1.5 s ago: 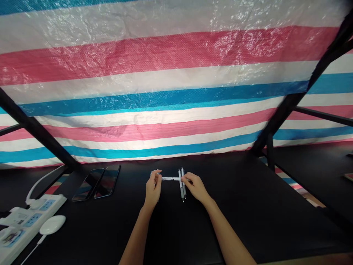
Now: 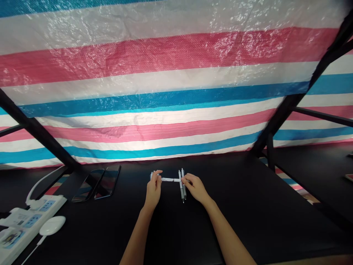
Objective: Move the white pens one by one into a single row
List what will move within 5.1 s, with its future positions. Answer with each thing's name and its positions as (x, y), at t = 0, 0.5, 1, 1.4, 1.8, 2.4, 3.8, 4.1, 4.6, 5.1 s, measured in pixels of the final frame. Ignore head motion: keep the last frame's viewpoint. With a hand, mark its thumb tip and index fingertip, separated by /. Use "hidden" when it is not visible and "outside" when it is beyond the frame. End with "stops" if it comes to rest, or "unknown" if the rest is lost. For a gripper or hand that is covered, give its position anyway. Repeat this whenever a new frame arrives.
white pen with gray grip: (173, 180) (173, 181) (172, 179) (169, 178) (168, 185) (163, 187) (164, 189) stops
left hand: (160, 176)/(162, 172) (160, 176)/(161, 174) (159, 174)/(159, 170) (166, 176)/(156, 163) (164, 175)/(159, 164) (161, 175)/(158, 165) (164, 177)/(161, 166) (167, 179)/(164, 169) stops
right hand: (182, 178)/(184, 187) (181, 178)/(190, 187) (180, 177)/(182, 188) (175, 182)/(175, 192) (176, 181)/(175, 190) (192, 167)/(188, 177) stops

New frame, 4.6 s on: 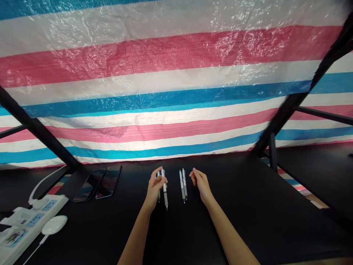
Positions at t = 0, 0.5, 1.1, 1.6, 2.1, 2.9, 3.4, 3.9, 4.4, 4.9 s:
white pen with gray grip: (165, 190) (166, 191) (152, 185) (149, 184) (151, 187) (151, 185) (150, 182) (150, 174) stops
white pen with gray grip: (185, 184) (185, 184) (185, 184) (185, 184) (185, 184) (185, 184) (189, 184) (180, 179) (176, 177) (175, 178)
white pen with gray grip: hidden hidden hidden (153, 187) (153, 187) (153, 187) (154, 172) stops
left hand: (165, 176)/(162, 167) (167, 178)/(165, 168) (154, 173)/(151, 173) (149, 178)/(147, 176) (151, 179)/(150, 178) (152, 179)/(151, 180) (152, 176)/(152, 177) (167, 179)/(168, 170) (163, 177)/(164, 173) (164, 177)/(165, 178)

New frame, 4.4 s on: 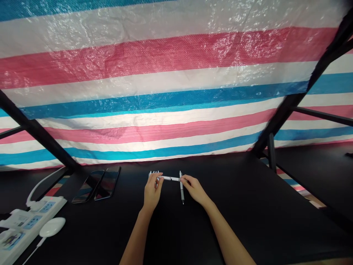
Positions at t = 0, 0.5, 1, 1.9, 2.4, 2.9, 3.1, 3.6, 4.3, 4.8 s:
white pen with gray grip: (173, 179) (173, 179) (172, 183) (171, 182) (170, 178) (171, 177) (172, 179) (165, 180) stops
left hand: (162, 177)/(163, 174) (163, 178)/(164, 179) (157, 177)/(158, 185) (157, 177)/(158, 184) (156, 175)/(158, 179) (158, 176)/(160, 178) (160, 177)/(161, 180) (152, 174)/(151, 186) stops
right hand: (181, 178)/(179, 184) (183, 177)/(181, 185) (179, 184)/(177, 180) (184, 175)/(180, 178) (183, 175)/(181, 173) (183, 175)/(180, 172) (182, 175)/(179, 179) (181, 179)/(179, 178) (193, 173)/(190, 173) (191, 173)/(188, 174)

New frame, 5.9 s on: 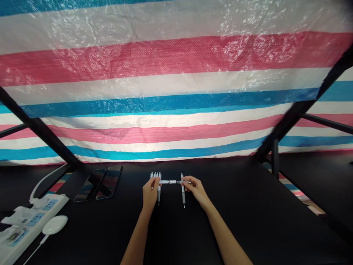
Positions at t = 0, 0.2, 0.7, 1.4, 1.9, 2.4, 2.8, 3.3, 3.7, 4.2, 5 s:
right hand: (183, 181)/(181, 180) (183, 182)/(181, 179) (182, 182)/(181, 181) (182, 183)/(181, 182) (183, 182)/(182, 181) (183, 182)/(182, 181) (183, 181)/(182, 181) (185, 180)/(182, 178) (185, 181)/(185, 182) (186, 180)/(186, 186) (187, 179)/(187, 187)

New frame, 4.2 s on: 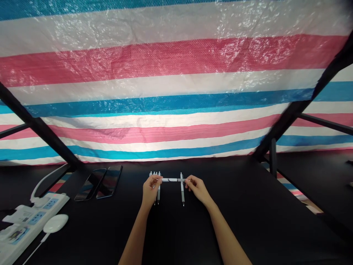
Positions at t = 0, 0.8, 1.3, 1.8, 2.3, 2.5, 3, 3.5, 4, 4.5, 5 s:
white pen with gray grip: (151, 174) (151, 174) (151, 174) (151, 174) (151, 174) (151, 174) (151, 174) (151, 174) (151, 174) (151, 174) (157, 183)
white pen with gray grip: (174, 180) (174, 180) (173, 179) (171, 181) (164, 185) (160, 194) (163, 197) (171, 192) (153, 185) (146, 185) (153, 182)
white pen with gray grip: (154, 173) (154, 173) (154, 173) (154, 173) (154, 173) (154, 173) (154, 173) (154, 173) (154, 173) (154, 173) (159, 186)
white pen with gray grip: (156, 173) (156, 173) (156, 173) (156, 173) (156, 173) (156, 173) (156, 173) (156, 173) (156, 173) (156, 173) (161, 186)
left hand: (162, 179)/(162, 178) (162, 178)/(161, 179) (161, 178)/(161, 178) (160, 177)/(158, 177) (158, 175)/(150, 168) (157, 175)/(156, 170) (159, 172)/(166, 170) (172, 178)/(168, 168) (156, 174)/(151, 172) (150, 183)/(148, 175) (156, 181)/(155, 175)
right hand: (185, 179)/(186, 185) (186, 178)/(187, 186) (185, 179)/(185, 183) (183, 180)/(190, 190) (175, 188)/(179, 198) (186, 177)/(184, 186) (188, 174)/(186, 184) (188, 174)/(186, 183) (187, 175)/(185, 184) (185, 176)/(183, 185) (179, 187)/(179, 186)

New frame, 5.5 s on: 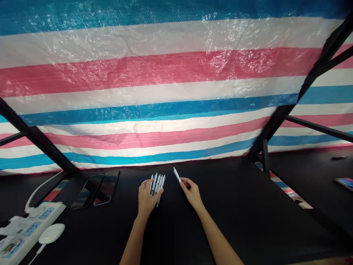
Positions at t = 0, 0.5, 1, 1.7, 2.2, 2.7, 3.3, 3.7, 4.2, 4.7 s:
white pen with gray grip: (154, 185) (153, 183) (153, 177) stops
white pen with gray grip: (180, 181) (177, 182) (175, 187) (173, 186) (174, 181) (173, 184) stops
white pen with gray grip: (157, 187) (155, 185) (156, 178) stops
white pen with gray grip: (159, 187) (157, 185) (158, 178) stops
left hand: (160, 188)/(154, 180) (159, 187)/(154, 181) (162, 188)/(166, 186) (158, 186)/(161, 189) (158, 185)/(160, 182) (157, 185)/(161, 189) stops
right hand: (181, 182)/(179, 179) (181, 182)/(176, 182) (179, 184)/(175, 188) (182, 182)/(179, 186) (185, 179)/(182, 180) stops

